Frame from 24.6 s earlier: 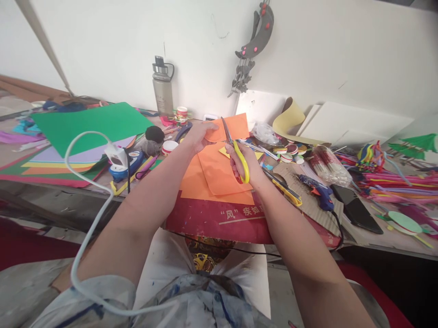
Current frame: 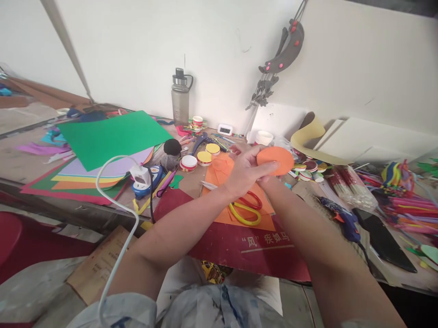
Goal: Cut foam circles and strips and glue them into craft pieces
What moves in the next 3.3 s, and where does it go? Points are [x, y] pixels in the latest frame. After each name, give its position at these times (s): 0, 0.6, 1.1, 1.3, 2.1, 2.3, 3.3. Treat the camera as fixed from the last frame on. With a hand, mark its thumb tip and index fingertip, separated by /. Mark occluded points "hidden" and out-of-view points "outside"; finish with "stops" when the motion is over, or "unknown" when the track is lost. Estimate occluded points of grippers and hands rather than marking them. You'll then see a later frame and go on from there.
small orange foam piece: [275, 161] [270, 155] [240, 136] [234, 142] [242, 176] [242, 176] [244, 178]
small paper cup drum with yellow foam end: [213, 150] [229, 154] [241, 156] [242, 173] [243, 181] stops
yellow foam scrap: hidden hidden [258, 176] [257, 174] [254, 168] stops
left hand: [291, 161]/[270, 160] [284, 157]/[269, 158] [246, 136]/[238, 137] [232, 140]/[233, 139] [240, 171]/[241, 167] [240, 173]/[240, 169] [241, 177]/[241, 180]

